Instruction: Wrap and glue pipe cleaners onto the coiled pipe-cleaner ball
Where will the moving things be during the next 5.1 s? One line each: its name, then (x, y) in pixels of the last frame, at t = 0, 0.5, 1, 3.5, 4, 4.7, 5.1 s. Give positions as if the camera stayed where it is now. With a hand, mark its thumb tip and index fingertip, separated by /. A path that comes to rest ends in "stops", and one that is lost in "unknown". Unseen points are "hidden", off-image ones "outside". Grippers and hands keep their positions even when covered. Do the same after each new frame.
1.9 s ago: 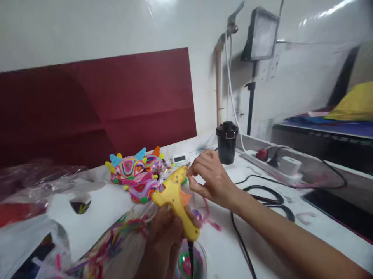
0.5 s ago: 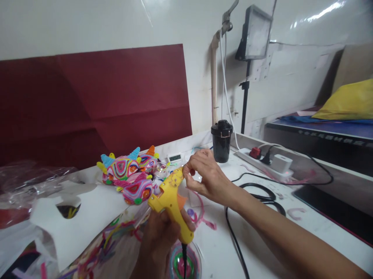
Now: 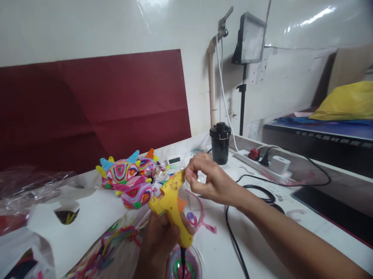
yellow hot glue gun: (171, 204) (179, 210) (183, 211) hidden hidden (194, 218) (191, 214)
left hand: (179, 223)/(177, 209) (188, 228)/(190, 223) (192, 229)/(191, 223) unknown
right hand: (191, 178)/(193, 182) (193, 170)/(195, 175) (196, 174)/(201, 179) (278, 174)/(282, 181) (281, 177)/(278, 182) (249, 209)/(251, 214) (202, 257)/(198, 246)

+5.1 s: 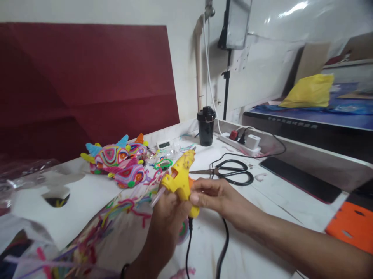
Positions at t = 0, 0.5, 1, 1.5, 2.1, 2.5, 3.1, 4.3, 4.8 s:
yellow hot glue gun: (181, 179) (182, 165) (220, 163) (225, 194) (222, 236) (219, 229) stops
coiled pipe-cleaner ball: (182, 229) (182, 229) (178, 229) (174, 221) (153, 212) (150, 213) (153, 214) hidden hidden
left hand: (194, 198)/(182, 175) (194, 185)/(178, 166) (177, 243)/(175, 224) (170, 238)/(173, 237) (144, 220)/(143, 222) (141, 220)/(143, 216) (143, 221)/(145, 224) unknown
right hand: (190, 201)/(187, 199) (194, 192)/(193, 184) (230, 174)/(224, 173) (244, 206)/(238, 204) (243, 241)/(230, 241) (232, 229)/(225, 228) (194, 213)/(184, 214) (247, 148)/(247, 152) (249, 151)/(247, 149)

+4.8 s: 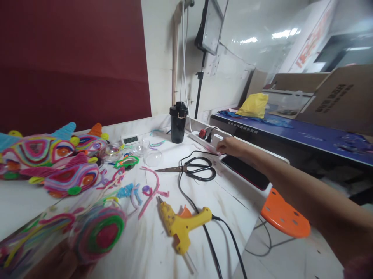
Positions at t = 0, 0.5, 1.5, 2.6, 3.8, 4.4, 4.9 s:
coiled pipe-cleaner ball: hidden (94, 236) outside (47, 225) (68, 229) (74, 230) (74, 230)
curved pink pipe cleaner piece: (156, 186) (156, 186) (156, 186) (156, 186) (146, 188) hidden hidden
right hand: (214, 150)/(212, 149) (206, 154)/(205, 156) (94, 268)/(89, 271) (142, 198)/(131, 193) (151, 185)/(151, 188) (155, 181)/(153, 184) (168, 193)/(158, 197)

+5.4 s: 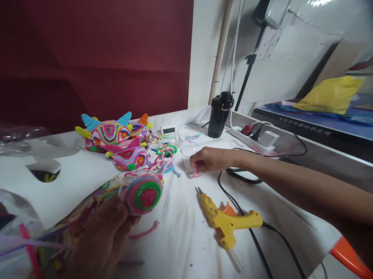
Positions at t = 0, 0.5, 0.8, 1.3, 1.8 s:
coiled pipe-cleaner ball: (143, 195) (139, 193) (141, 194) (140, 193) (133, 190)
left hand: (132, 199)/(133, 196) (125, 199)/(130, 193) (129, 200)/(131, 197) (130, 193)/(133, 180) (116, 197)/(124, 190)
right hand: (199, 171)/(195, 173) (192, 169)/(189, 173) (191, 176)/(193, 179) (253, 139)/(254, 142) (244, 150)/(233, 149)

